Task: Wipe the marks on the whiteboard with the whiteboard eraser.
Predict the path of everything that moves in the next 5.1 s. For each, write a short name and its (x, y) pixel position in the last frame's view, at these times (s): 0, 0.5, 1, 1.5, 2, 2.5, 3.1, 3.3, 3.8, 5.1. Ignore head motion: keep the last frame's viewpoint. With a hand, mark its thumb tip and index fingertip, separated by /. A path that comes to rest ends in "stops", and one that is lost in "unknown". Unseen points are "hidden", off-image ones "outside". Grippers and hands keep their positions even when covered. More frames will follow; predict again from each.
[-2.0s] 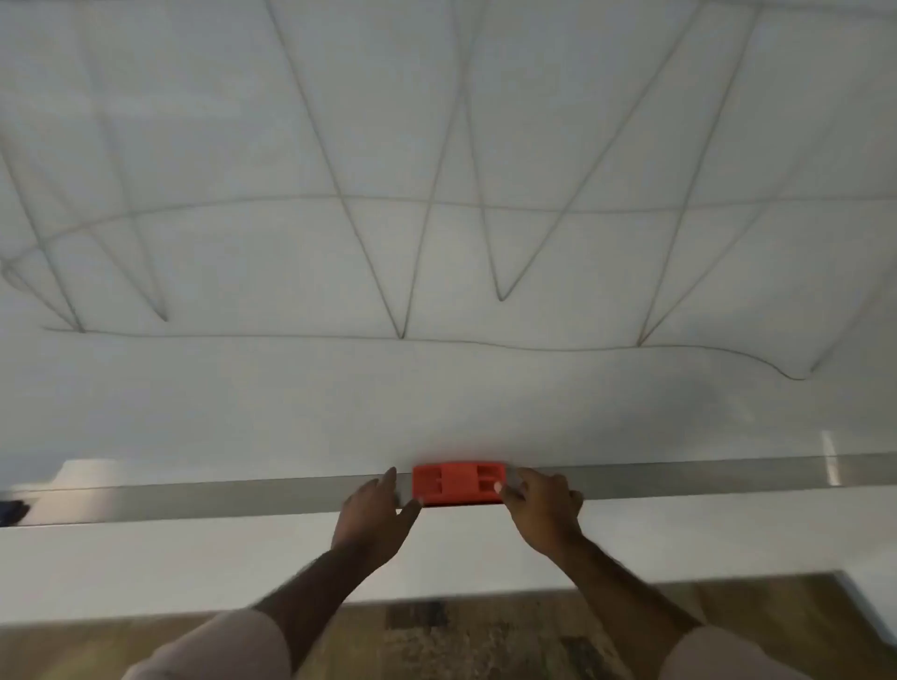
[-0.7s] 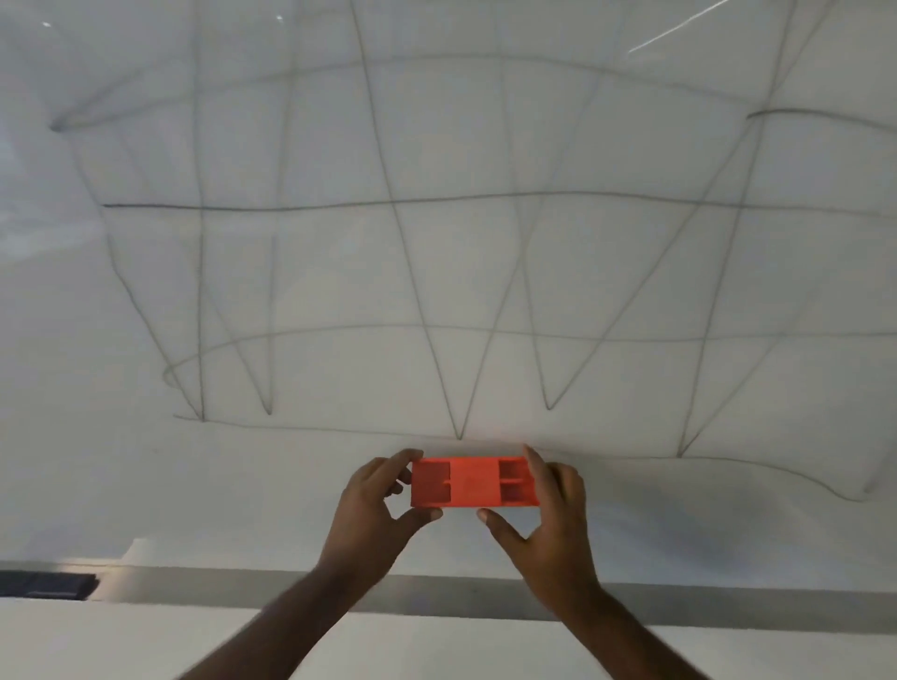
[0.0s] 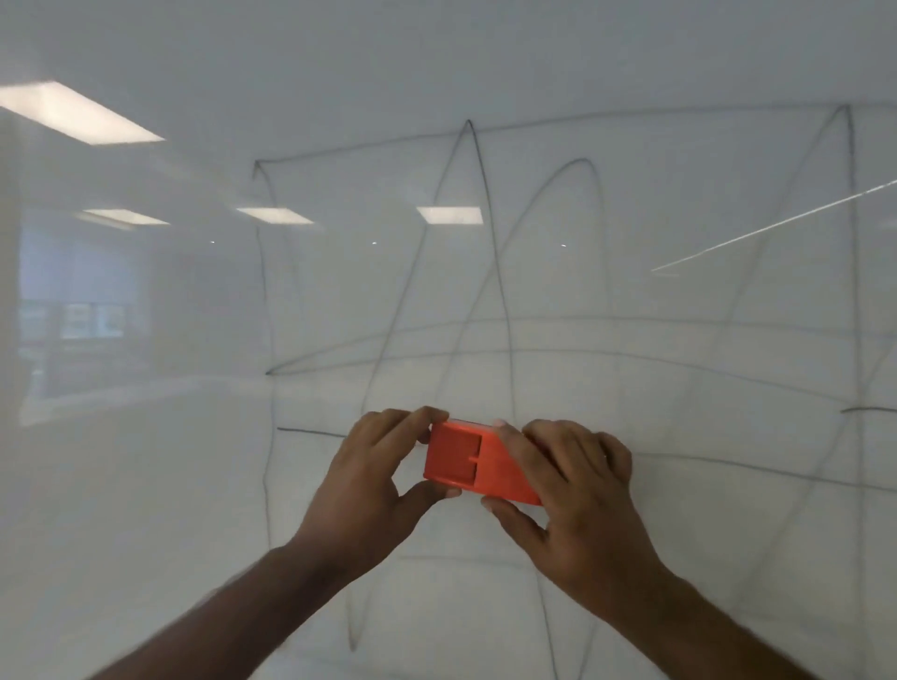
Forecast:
red whiteboard eraser: (498, 464) (401, 279) (297, 139) (281, 288) (256, 240) (298, 176) (325, 248) (275, 386) (308, 349) (321, 512)
left hand: (457, 490)/(444, 416) (226, 262)/(208, 211) (228, 282)/(205, 228) (223, 287)/(205, 235) (225, 298)/(207, 246) (224, 303)/(205, 250) (221, 344)/(207, 294) (218, 360)/(207, 312) (214, 403)/(200, 355) (211, 443)/(193, 392)
right hand: (490, 497)/(507, 428) (387, 301)/(396, 229) (290, 162)/(295, 93) (288, 281)/(267, 224) (276, 266)/(242, 198) (308, 233)/(297, 168) (339, 285)/(333, 224) (287, 436)/(273, 387) (329, 373)/(326, 323) (345, 518)/(320, 489)

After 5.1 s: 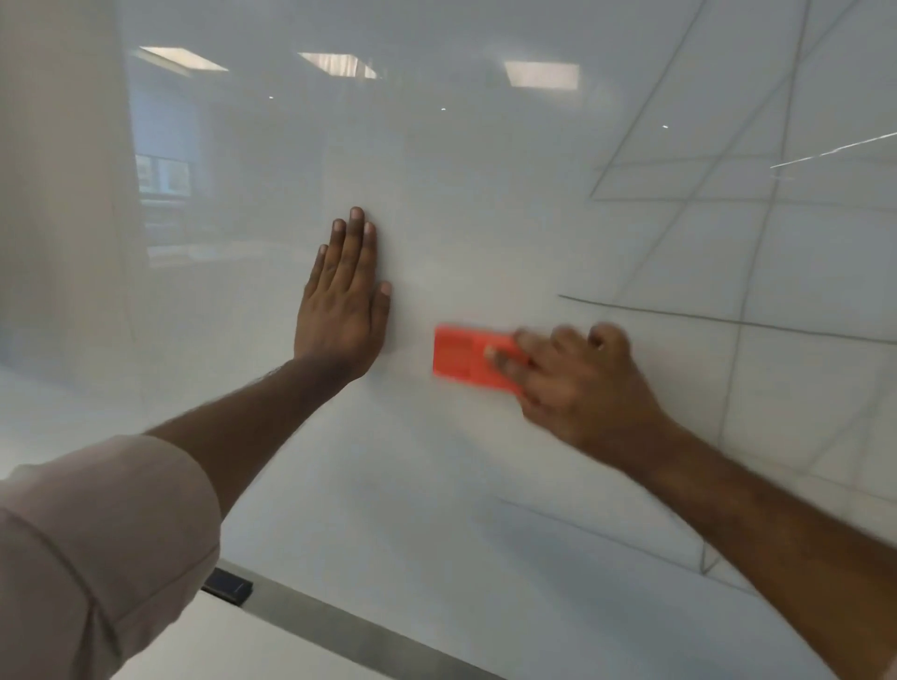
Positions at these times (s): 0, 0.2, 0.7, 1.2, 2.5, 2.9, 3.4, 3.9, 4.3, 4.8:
red whiteboard eraser: (500, 362) (498, 362) (634, 260) (605, 362) outside outside outside outside (770, 278) outside
left hand: (376, 282)/(358, 225) (386, 282)/(362, 221) (459, 231)/(443, 162) (540, 130)/(533, 48) (563, 109)/(538, 22) (567, 109)/(542, 18) (631, 80)/outside (655, 84)/outside (669, 111)/(659, 23) (652, 166)/(641, 86)
right hand: (525, 371)/(502, 338) (519, 412)/(496, 377) (652, 287)/(649, 234) (640, 358)/(609, 327) outside outside (836, 15)/outside outside (791, 320)/(772, 249) outside

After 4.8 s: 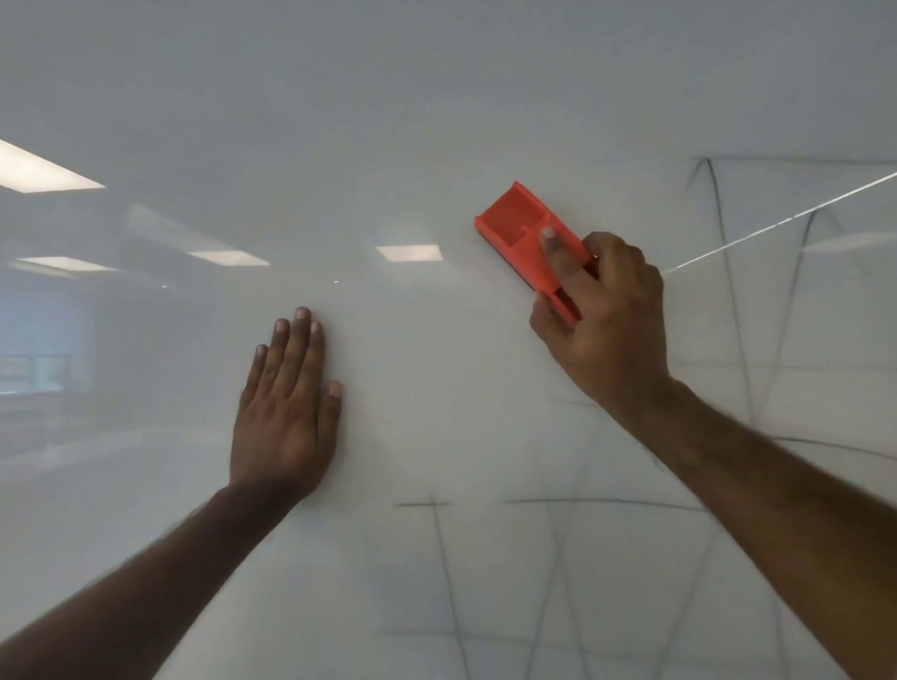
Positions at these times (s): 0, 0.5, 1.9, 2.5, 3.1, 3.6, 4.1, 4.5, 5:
red whiteboard eraser: (542, 254) (458, 637) outside (495, 552) outside (572, 438) (584, 518) (630, 259) (620, 289)
left hand: (327, 381)/(305, 325) (318, 430)/(299, 373) (308, 470)/(294, 413) (312, 471)/(299, 415) (318, 482)/(300, 424) (341, 495)/(327, 427) (401, 454)/(376, 379) (426, 395)/(395, 323) (482, 281)/(457, 218)
right hand: (544, 293)/(558, 228) (488, 611)/(451, 615) outside (528, 557)/(490, 531) outside (590, 481)/(579, 424) (617, 533)/(585, 497) (640, 299)/(646, 233) (635, 322)/(632, 253)

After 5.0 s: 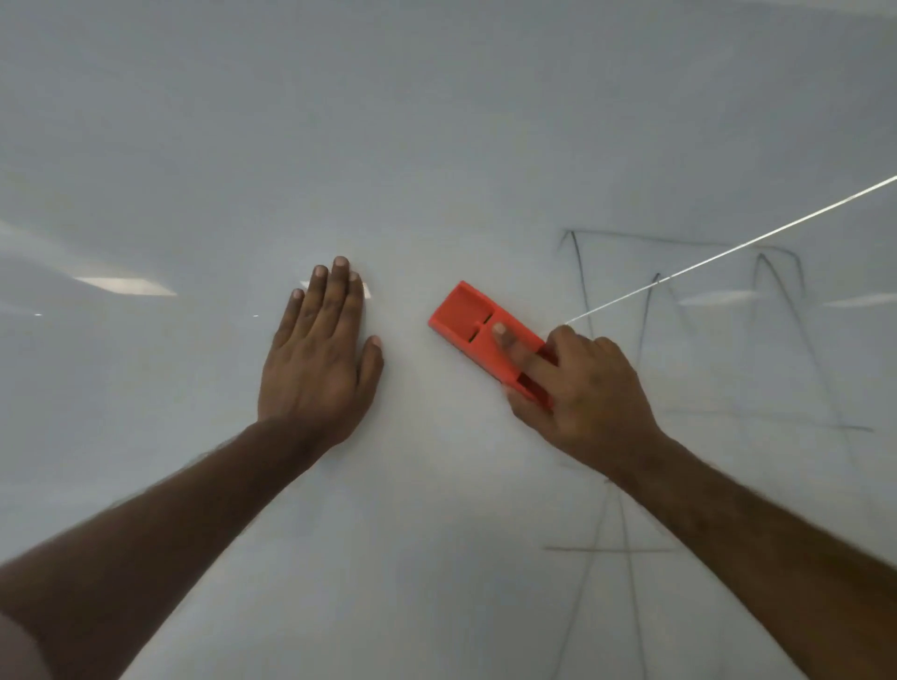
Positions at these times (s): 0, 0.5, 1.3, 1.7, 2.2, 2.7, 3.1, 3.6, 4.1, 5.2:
red whiteboard eraser: (498, 344) (642, 258) (736, 287) (623, 318) (711, 350) (547, 499) (702, 462) (627, 492) (633, 583) outside
left hand: (372, 332)/(350, 270) (402, 314)/(378, 253) (460, 328)/(423, 265) (464, 332)/(432, 274) (456, 352)/(430, 295) (464, 397)/(442, 335) (442, 464)/(422, 400) (437, 476)/(416, 415) (436, 525)/(412, 460) (436, 556)/(419, 493)
right hand: (511, 374)/(507, 311) (611, 283)/(663, 241) (708, 312)/(758, 265) (601, 356)/(626, 298) (712, 391)/(739, 334) (544, 552)/(549, 485) (686, 503)/(718, 441) (602, 530)/(623, 482) (635, 607)/(627, 550) outside

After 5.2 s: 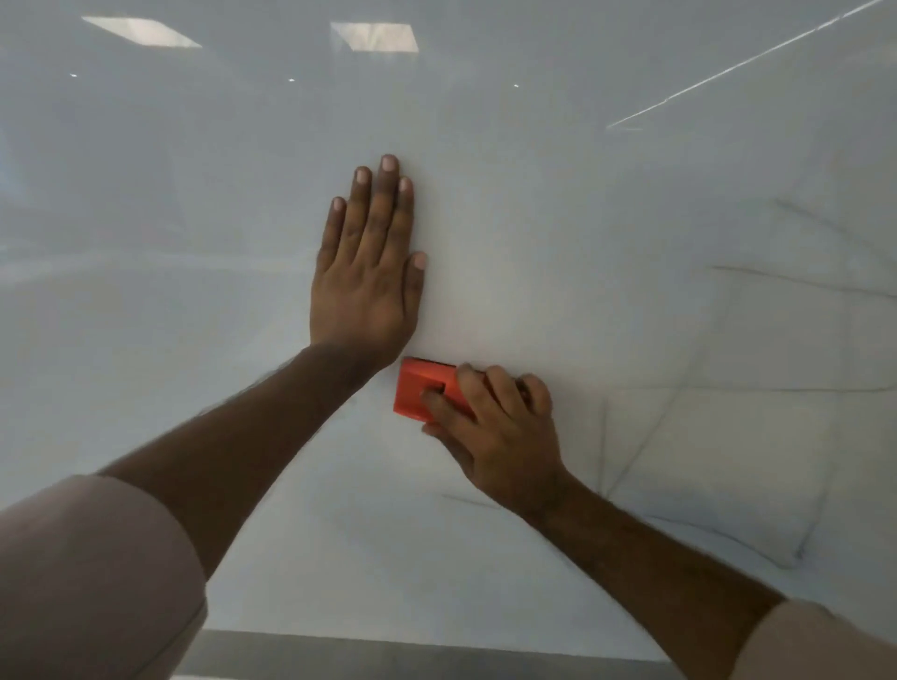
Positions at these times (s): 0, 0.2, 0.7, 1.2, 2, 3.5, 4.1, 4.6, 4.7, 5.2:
red whiteboard eraser: (457, 395) (442, 481) (635, 354) (606, 441) (754, 503) outside outside outside outside (826, 52)
left hand: (410, 247)/(392, 178) (409, 250)/(391, 181) (435, 251)/(403, 175) (512, 203)/(492, 119) (522, 211)/(505, 129) outside outside outside outside (599, 20)/outside
right hand: (429, 425)/(431, 395) (430, 511)/(424, 487) (612, 370)/(614, 340) (598, 478)/(591, 453) (726, 505)/(723, 473) outside outside outside outside (777, 73)/outside

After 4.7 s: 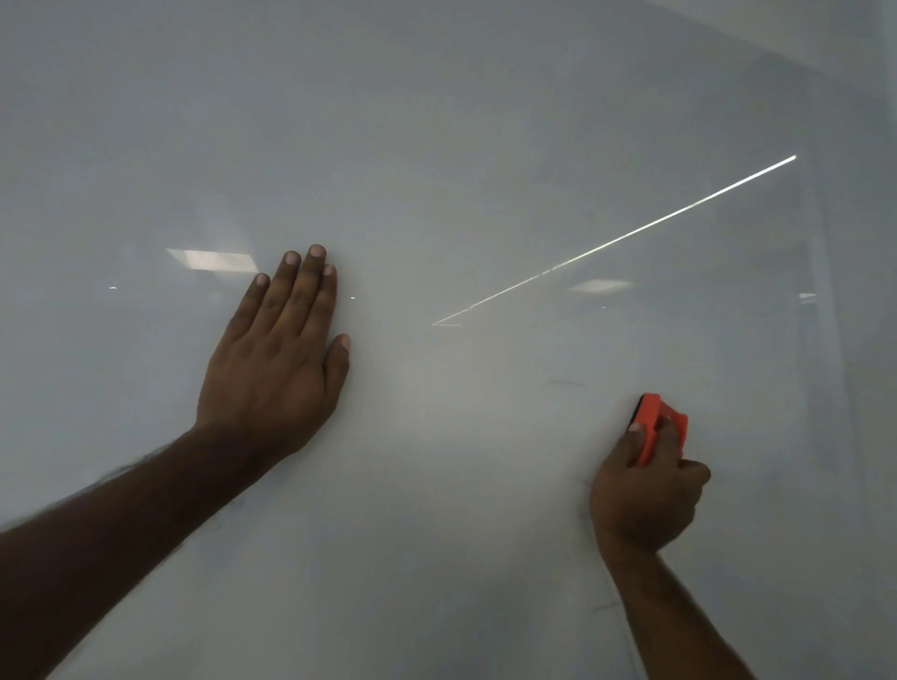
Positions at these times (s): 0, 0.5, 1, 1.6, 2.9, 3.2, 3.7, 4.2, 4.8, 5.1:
red whiteboard eraser: (653, 440) (501, 364) (635, 425) (661, 567) outside (641, 639) outside (573, 678) (584, 367) (566, 303)
left hand: (335, 330)/(315, 263) (343, 344)/(318, 276) (343, 355)/(320, 285) (359, 401)/(336, 334) (384, 524)/(367, 455) (386, 533)/(369, 462) (389, 532)/(374, 462) (348, 534)/(341, 451) (249, 379)/(210, 296) (250, 380)/(208, 299)
right hand: (637, 432)/(664, 424) (476, 377)/(504, 333) (615, 420)/(649, 398) (651, 548)/(686, 535) outside (641, 613)/(686, 606) outside (565, 650)/(618, 632) (561, 354)/(598, 316) (539, 284)/(575, 253)

